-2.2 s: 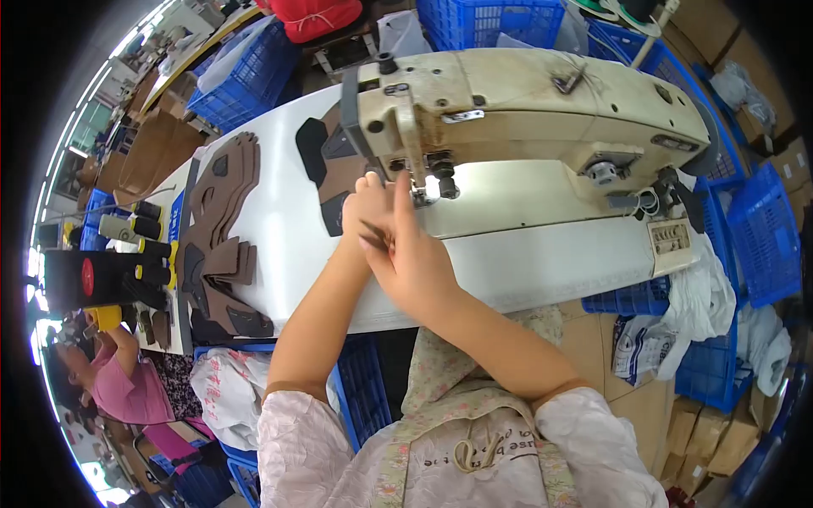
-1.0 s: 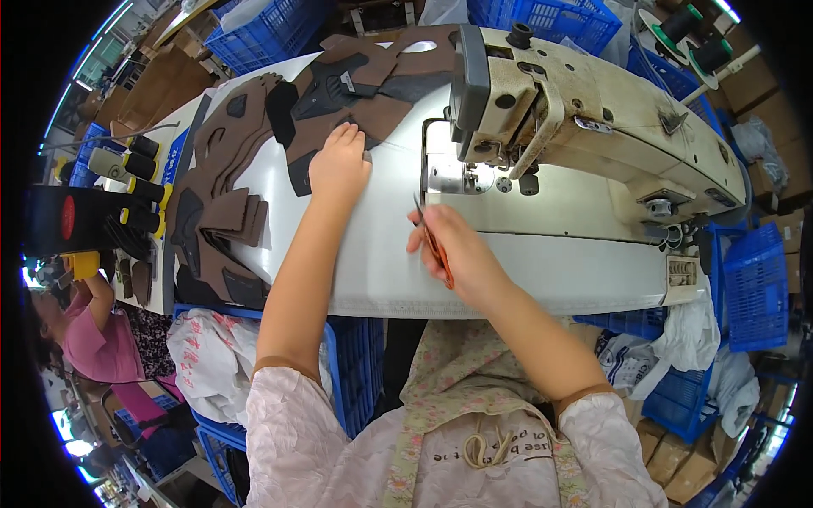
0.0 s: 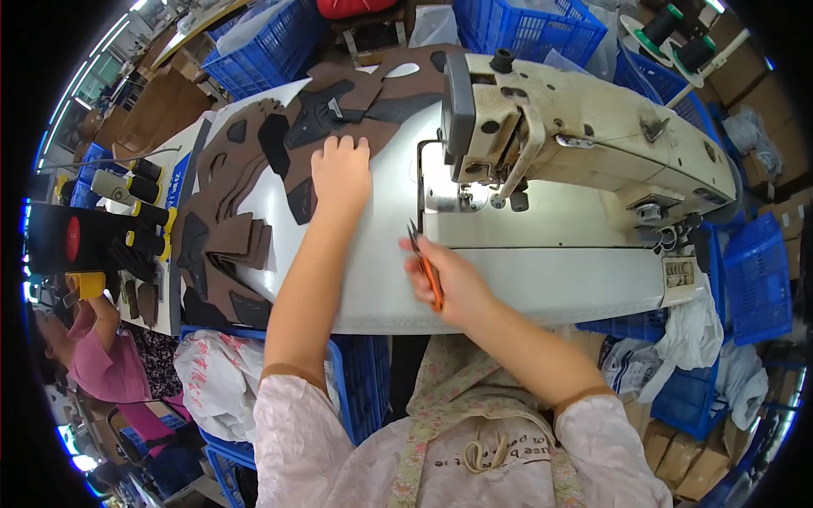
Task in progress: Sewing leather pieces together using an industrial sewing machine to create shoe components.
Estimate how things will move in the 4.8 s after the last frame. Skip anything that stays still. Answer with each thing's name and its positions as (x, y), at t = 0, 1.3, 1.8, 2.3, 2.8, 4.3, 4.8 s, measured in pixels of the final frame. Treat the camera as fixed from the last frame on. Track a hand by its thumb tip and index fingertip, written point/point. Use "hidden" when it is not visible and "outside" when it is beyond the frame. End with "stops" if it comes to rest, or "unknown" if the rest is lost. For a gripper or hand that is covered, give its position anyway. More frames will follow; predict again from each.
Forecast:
orange-handled thread snips: (427, 269) (364, 318) (338, 276) (378, 287) (378, 283) (362, 280) (366, 276)
brown leather shoe upper: (343, 112) (282, 272) stops
left hand: (354, 159)/(356, 135) (200, 382)/(192, 348) (202, 378)/(194, 344) (199, 380)/(194, 339) (203, 379)/(197, 343) stops
right hand: (423, 235)/(402, 243) (361, 333)/(361, 315) (328, 292)/(329, 275) (374, 305)/(380, 287) (380, 298)/(383, 278) (368, 289)/(363, 272) (370, 288)/(373, 275)

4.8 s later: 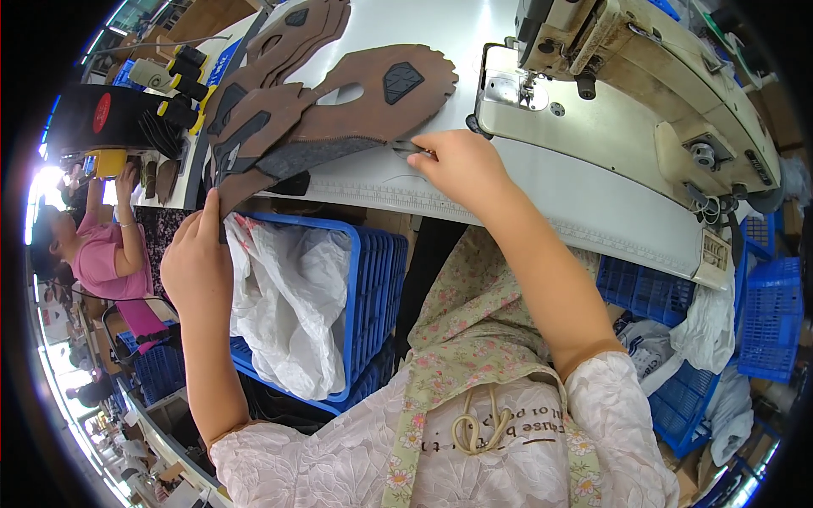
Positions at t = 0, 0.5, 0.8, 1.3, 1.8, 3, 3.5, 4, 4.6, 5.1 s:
orange-handled thread snips: (412, 149) (402, 191) (297, 294) (261, 303) (244, 311) (357, 365) (365, 343) (414, 312) (494, 296) (544, 284)
brown leather shoe upper: (324, 122) (310, 130) (299, 131) (286, 135) (286, 141) (240, 464) (235, 454) hidden hidden hidden
brown leather shoe upper: (249, 76) (249, 76) (249, 76) (249, 76) (249, 76) (249, 76) (249, 76) (249, 76) (259, 86) (298, 69)
left hand: (206, 232)/(210, 189) (230, 224)/(234, 184) (253, 196)/(256, 170) (230, 182)/(227, 169) (227, 183)/(224, 176) (251, 467)/(250, 467) (253, 460)/(245, 460) (234, 184)/(231, 146) (253, 107)/(268, 61) (300, 106)/(316, 33)
right hand: (414, 160)/(418, 151) (408, 200)/(413, 188) (330, 285)/(311, 267) (300, 278)/(267, 286) (279, 293)/(258, 298) (390, 332)/(365, 323) (389, 333)/(366, 319) (421, 313)/(408, 285) (417, 209)/(414, 194) (523, 293)/(520, 262)

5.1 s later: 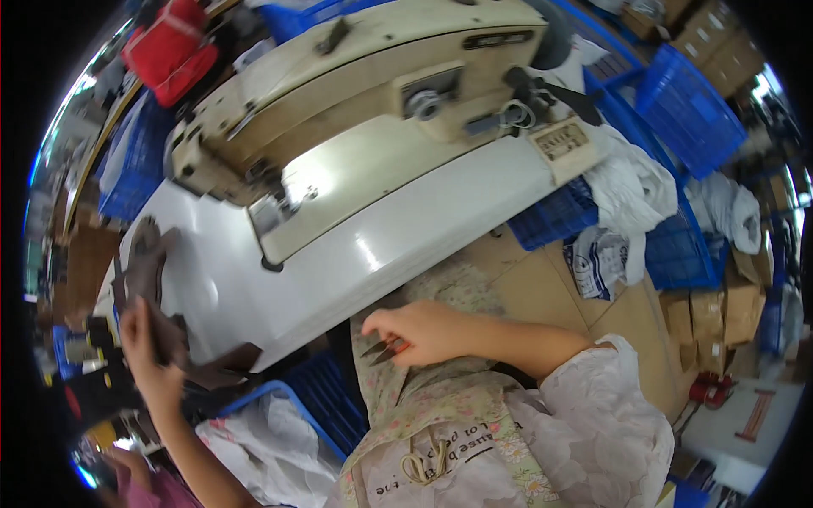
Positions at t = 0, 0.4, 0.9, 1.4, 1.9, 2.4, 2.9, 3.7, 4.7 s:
orange-handled thread snips: (387, 347) (485, 239) (561, 149) (567, 143) stops
brown leather shoe upper: (155, 317) (208, 308) (211, 309) (221, 316) (270, 310) (317, 293) (336, 298) hidden (345, 281)
black leather patch: (574, 102) (574, 102) (574, 102) (564, 100) (651, 128) (458, 279) (447, 227) (405, 212) (334, 228)
left hand: (171, 347)/(140, 300) (243, 350)/(220, 295) (259, 345)/(232, 292) (265, 344)/(236, 291) (317, 330)/(275, 281) (378, 265)/(330, 219) (278, 299)/(283, 248) unknown
right hand: (395, 354)/(374, 334) (560, 145)/(544, 129) (558, 158)/(542, 140) (577, 112)/(590, 109) (658, 139)/(664, 127) (481, 272)/(462, 255) (471, 226)/(462, 212) (416, 223)/(423, 186) (353, 258)/(340, 227)

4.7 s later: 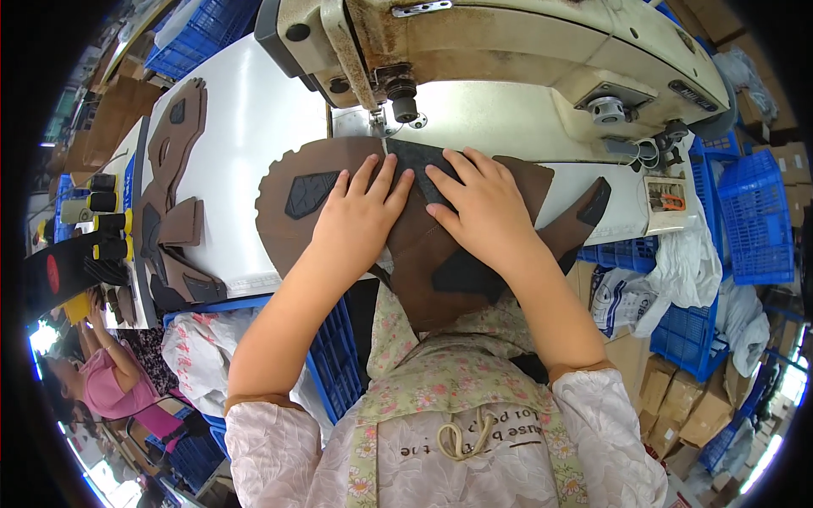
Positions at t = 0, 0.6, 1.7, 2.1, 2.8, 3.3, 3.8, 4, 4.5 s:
brown leather shoe upper: (413, 229) (409, 226) (406, 215) (407, 211) stops
black leather patch: (426, 168) (422, 162) (415, 148) (409, 141) stops
left hand: (375, 211)/(406, 169) (372, 212)/(400, 169) (375, 191)/(392, 152) (374, 183)/(393, 143) stops
right hand: (435, 209)/(435, 170) (437, 204)/(430, 171) (431, 187)/(426, 157) (430, 179)/(425, 148) unknown

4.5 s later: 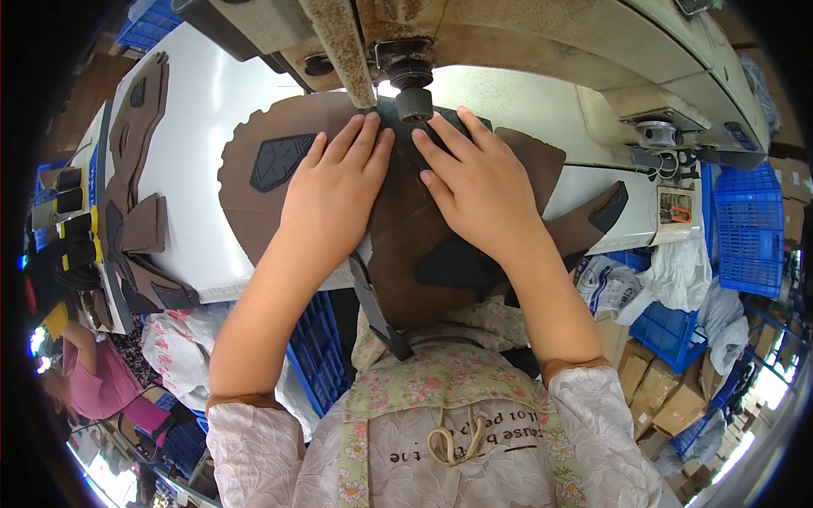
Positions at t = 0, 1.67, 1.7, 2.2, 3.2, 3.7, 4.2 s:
brown leather shoe upper: (401, 206) (382, 190) (381, 191) (371, 179) (363, 179) (357, 160) (356, 164)
right hand: (431, 173)/(426, 137) (438, 172)/(426, 144) (442, 173)/(428, 146) (426, 173)/(408, 148) (397, 189)/(392, 154) (388, 168)/(387, 140) (388, 187)/(393, 157)

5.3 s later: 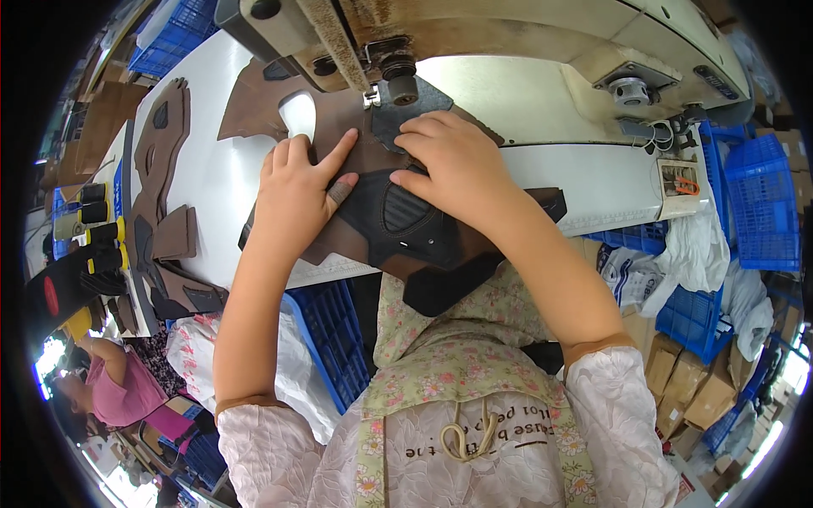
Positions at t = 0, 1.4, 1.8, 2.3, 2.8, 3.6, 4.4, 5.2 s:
brown leather shoe upper: (371, 163) (379, 137) (381, 135) (374, 145) (371, 149) (373, 145) (368, 145) (371, 134)
black leather patch: (404, 117) (404, 92) (404, 93) (401, 98) (403, 101) (403, 102) (402, 103) (402, 93)
left hand: (346, 176)/(355, 132) (364, 137)/(360, 100) (368, 136)/(357, 101) (346, 124)/(348, 94) (339, 124)/(353, 90) (345, 123)/(352, 91) (345, 119)/(357, 86) (348, 109)/(348, 87)
right hand: (399, 177)/(404, 145) (417, 117)/(412, 106) (420, 117)/(415, 104) (397, 147)/(407, 119) (386, 164)/(403, 126) (390, 177)/(405, 132) (386, 181)/(404, 132) (387, 160)/(406, 118)

